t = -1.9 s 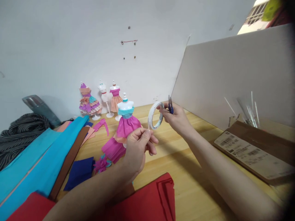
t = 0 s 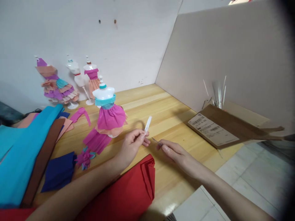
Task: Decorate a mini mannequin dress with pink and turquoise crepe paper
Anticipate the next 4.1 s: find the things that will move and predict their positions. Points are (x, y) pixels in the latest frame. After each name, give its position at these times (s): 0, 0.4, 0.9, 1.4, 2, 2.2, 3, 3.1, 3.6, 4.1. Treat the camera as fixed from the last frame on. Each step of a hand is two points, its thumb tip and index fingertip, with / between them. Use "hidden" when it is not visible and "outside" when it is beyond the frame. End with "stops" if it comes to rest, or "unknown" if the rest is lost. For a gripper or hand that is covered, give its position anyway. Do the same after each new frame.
short strip of white tape: (148, 125) (150, 126) (151, 128) (150, 127) (153, 129) stops
left hand: (146, 133)/(149, 137) (148, 134)/(151, 137) (148, 135)/(152, 139) (150, 139)/(151, 141) (150, 140)/(152, 144) (151, 141)/(153, 145) (151, 140)/(153, 144) (151, 140)/(153, 144) (150, 140)/(152, 145) (150, 141)/(151, 147)
right hand: (160, 146)/(159, 154) (158, 142)/(154, 154) (158, 141)/(155, 153) (159, 142)/(159, 151) (159, 146)/(158, 154) (159, 147)/(157, 153) (160, 147)/(165, 156) (158, 147)/(162, 155) (156, 147)/(155, 151) (154, 145)/(154, 152)

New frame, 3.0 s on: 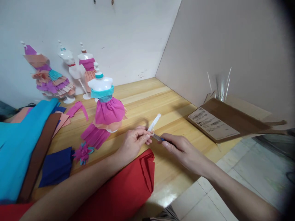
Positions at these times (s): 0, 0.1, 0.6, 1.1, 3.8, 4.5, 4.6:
blue thread snips: (159, 139) (159, 139) (156, 138) (154, 138) hidden (124, 162) (124, 162)
left hand: (152, 134)/(153, 138) (151, 135)/(153, 138) (150, 135)/(152, 140) (150, 135)/(151, 142) (141, 163)/(150, 163) (128, 151)/(126, 165) (127, 151)/(125, 166)
right hand: (160, 141)/(165, 151) (159, 141)/(162, 149) (156, 141)/(155, 146) (154, 140)/(154, 147) (135, 141)/(137, 138) (131, 147)/(125, 151) (131, 149)/(125, 153)

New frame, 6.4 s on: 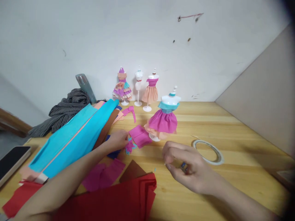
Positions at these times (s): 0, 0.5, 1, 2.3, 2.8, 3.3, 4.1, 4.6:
pink and turquoise paper flower: (130, 145) (131, 146) (138, 135) (170, 133) (189, 180) (196, 184) (194, 173) (181, 137)
left hand: (126, 141)/(126, 142) (127, 142)/(126, 144) (134, 136)/(129, 133) (165, 132)/(165, 118) (181, 197)/(177, 208) (188, 202)/(181, 202) (185, 185)/(179, 192) (167, 135)/(180, 126)
right hand: (170, 163)/(173, 170) (168, 169)/(170, 175) (166, 153)/(172, 161) (178, 123)/(180, 127) (196, 149)/(200, 159) (201, 163)/(196, 176) (200, 159)/(186, 166) (215, 137)/(177, 140)

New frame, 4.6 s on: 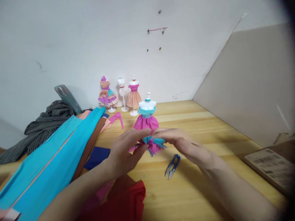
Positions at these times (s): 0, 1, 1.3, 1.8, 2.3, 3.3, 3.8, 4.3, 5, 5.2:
pink and turquoise paper flower: (152, 144) (150, 135) (151, 131) (148, 124) (148, 122) (150, 121) (150, 123) stops
left hand: (144, 142)/(151, 133) (140, 129)/(141, 125) (137, 119)/(137, 111) (141, 115)/(148, 111) (140, 119)/(148, 102) (140, 119)/(146, 103) (152, 128)/(147, 102) (151, 125)/(146, 103) (149, 122)/(146, 106) (149, 121)/(146, 106)
right hand: (177, 140)/(152, 147) (151, 135)/(152, 139) (156, 128)/(153, 131) (150, 121)/(150, 124) (150, 121)/(153, 123) (150, 120)/(155, 120) (154, 121)/(156, 126) (151, 122)/(155, 126) (150, 122)/(157, 124) (151, 121)/(157, 124)

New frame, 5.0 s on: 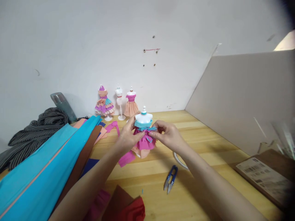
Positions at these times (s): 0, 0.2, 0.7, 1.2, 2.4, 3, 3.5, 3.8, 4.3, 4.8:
right hand: (148, 132)/(155, 134) (149, 132)/(155, 134) (149, 132)/(155, 135) (151, 131)/(155, 136) (150, 134)/(152, 137) (153, 136)/(155, 139) (151, 134)/(152, 138) (152, 135)/(151, 139) (151, 135)/(149, 138) (151, 136)/(148, 138)

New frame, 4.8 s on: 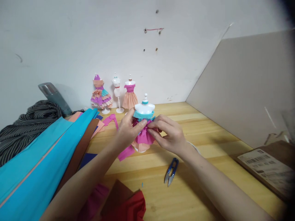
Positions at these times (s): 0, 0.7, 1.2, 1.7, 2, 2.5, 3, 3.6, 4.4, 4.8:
left hand: (147, 120)/(145, 112) (148, 122)/(147, 111) (147, 124)/(147, 110) (147, 123)/(146, 111) (147, 123)/(146, 110) (146, 123)/(146, 109) (147, 124)/(146, 109) (147, 124)/(146, 110) (150, 128)/(148, 110) (148, 126)/(146, 111)
right hand: (152, 129)/(148, 131) (153, 128)/(149, 132) (153, 128)/(147, 131) (155, 128)/(150, 131) (155, 129)/(154, 131) (153, 127)/(155, 131) (153, 127)/(155, 132) (155, 126)/(156, 130) (151, 125)/(150, 118) (151, 126)/(148, 119)

